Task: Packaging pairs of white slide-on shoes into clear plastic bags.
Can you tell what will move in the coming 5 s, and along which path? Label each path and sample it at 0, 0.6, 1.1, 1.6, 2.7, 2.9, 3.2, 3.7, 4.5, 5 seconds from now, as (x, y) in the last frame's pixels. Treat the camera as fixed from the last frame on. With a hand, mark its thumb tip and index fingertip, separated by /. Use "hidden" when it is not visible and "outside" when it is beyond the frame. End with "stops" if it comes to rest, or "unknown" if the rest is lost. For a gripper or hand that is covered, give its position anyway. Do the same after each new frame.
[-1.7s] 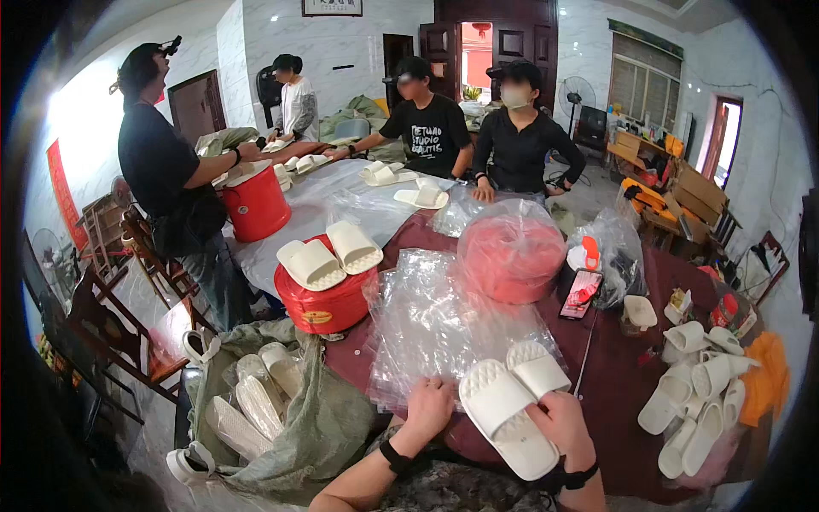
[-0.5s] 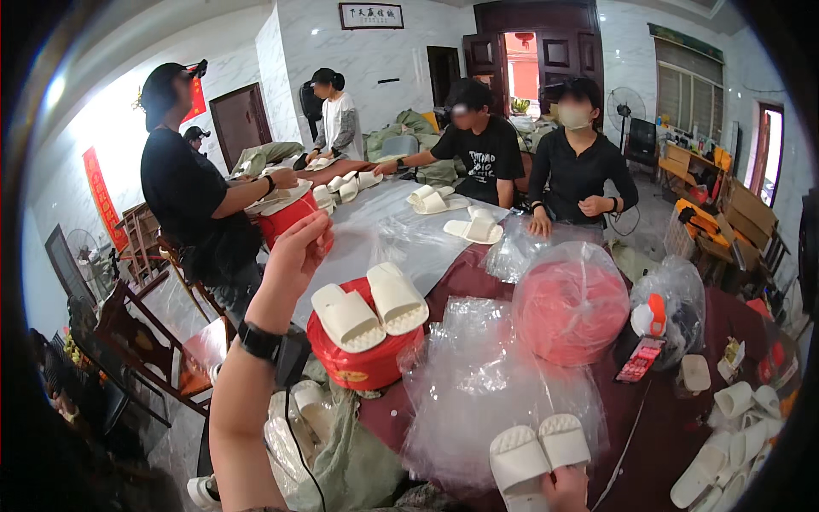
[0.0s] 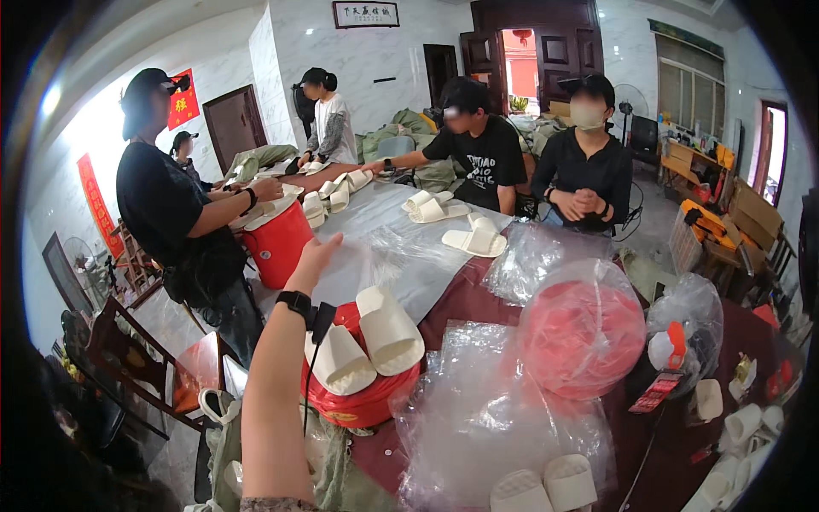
pair of white slides: (546, 489) (539, 492) (544, 497) (556, 497) (552, 500) (551, 501) (552, 501) (551, 499) (550, 501) (567, 503)
clear plastic bag: (374, 262) (337, 345) stops
left hand: (335, 235)/(324, 245) (314, 280)/(302, 276) (489, 511)/(503, 484) (491, 493)/(486, 443) outside/(497, 490) stops
right hand: outside (547, 511)/(555, 502) (547, 507)/(556, 506) (559, 503)/(569, 506) (552, 506)/(565, 508) (553, 506)/(565, 509) (554, 505)/(567, 507) (553, 505)/(566, 507) (552, 505)/(565, 507) (584, 505)/(586, 499)

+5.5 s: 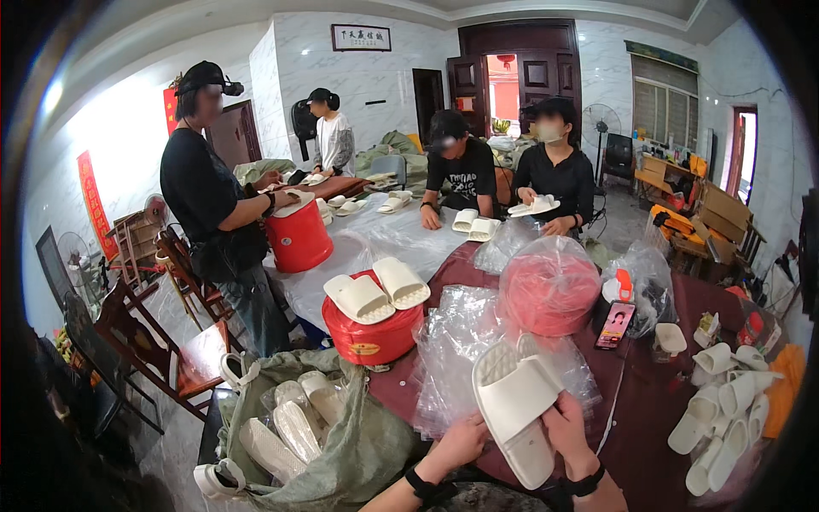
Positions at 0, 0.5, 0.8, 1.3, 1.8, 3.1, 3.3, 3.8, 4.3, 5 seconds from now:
pair of white slides: (521, 407) (547, 460) (542, 471) (541, 437) (529, 419) (520, 422) (523, 418) (511, 417) (534, 413) (509, 384)
clear plastic bag: (476, 365) (484, 370) (510, 367) (528, 370) (516, 362) (534, 352) (535, 342) (522, 360) (542, 397) (510, 394)
left hand: (488, 435)/(497, 420) (492, 417)/(487, 415) (491, 411)/(488, 408) (512, 435)/(514, 426) (519, 433)/(527, 422) (550, 435)/(561, 421) (557, 445)/(569, 426) (490, 415)/(478, 396) (522, 477)/(530, 453) (483, 455)/(485, 418)
right hand: (542, 401)/(533, 393) (565, 457)/(560, 445) (557, 478)/(554, 465) (533, 439)/(546, 442) (524, 434)/(532, 434) (519, 434)/(525, 420) (526, 431)/(533, 417) (528, 420)/(535, 420) (543, 404)/(550, 407) (516, 461)/(515, 436)

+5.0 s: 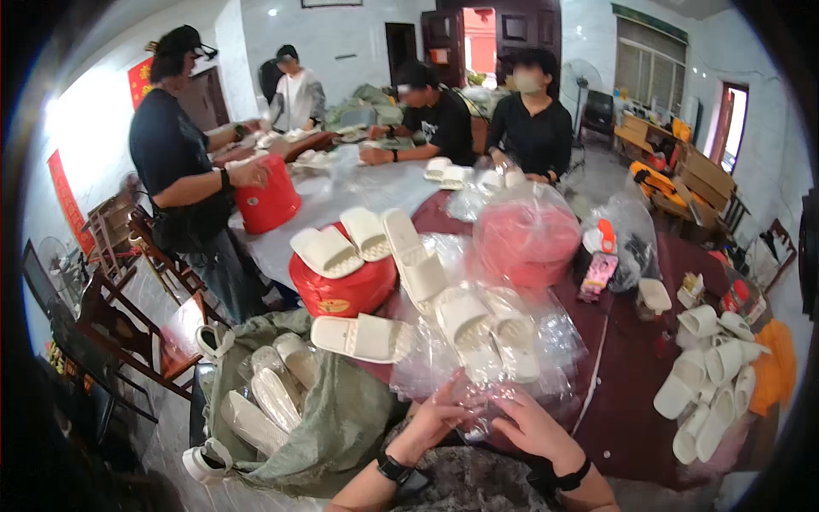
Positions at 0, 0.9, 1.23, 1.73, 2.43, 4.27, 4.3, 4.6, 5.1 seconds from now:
pair of white slides: (486, 335) (487, 342) (494, 364) (496, 380) (476, 376) (283, 378) stops
clear plastic bag: (486, 348) (490, 352) (498, 367) (499, 382) (477, 395) (280, 384) stops
white slide: (362, 338) (362, 338) (362, 338) (362, 338) (362, 338) (362, 338) (362, 338) (359, 339) (381, 285)
left hand: (463, 413)/(463, 372) (425, 416)/(418, 389) (441, 415)/(438, 412) (432, 411)/(422, 400) (462, 436)/(473, 430) (374, 338)/(346, 308) (378, 337)/(350, 307) (374, 324)/(357, 298) (413, 293)/(413, 256)
right hand: (498, 420)/(495, 392) (543, 413)/(537, 379) (548, 397)/(547, 379) (534, 398)/(556, 376) (529, 413)/(531, 393) (517, 404)/(519, 402) stops

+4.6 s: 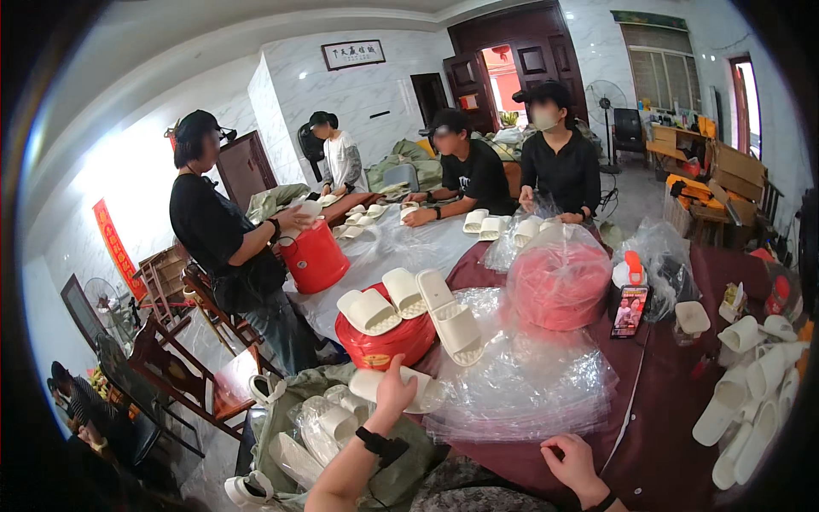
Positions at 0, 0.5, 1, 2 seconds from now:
white slide: (398, 390) (419, 342) (412, 346) (486, 392)
white slide: (450, 317) (451, 319) (450, 326) (545, 382)
left hand: (416, 376)/(400, 353) (452, 347)/(451, 312) (440, 341)/(444, 329) (496, 356)/(513, 357)

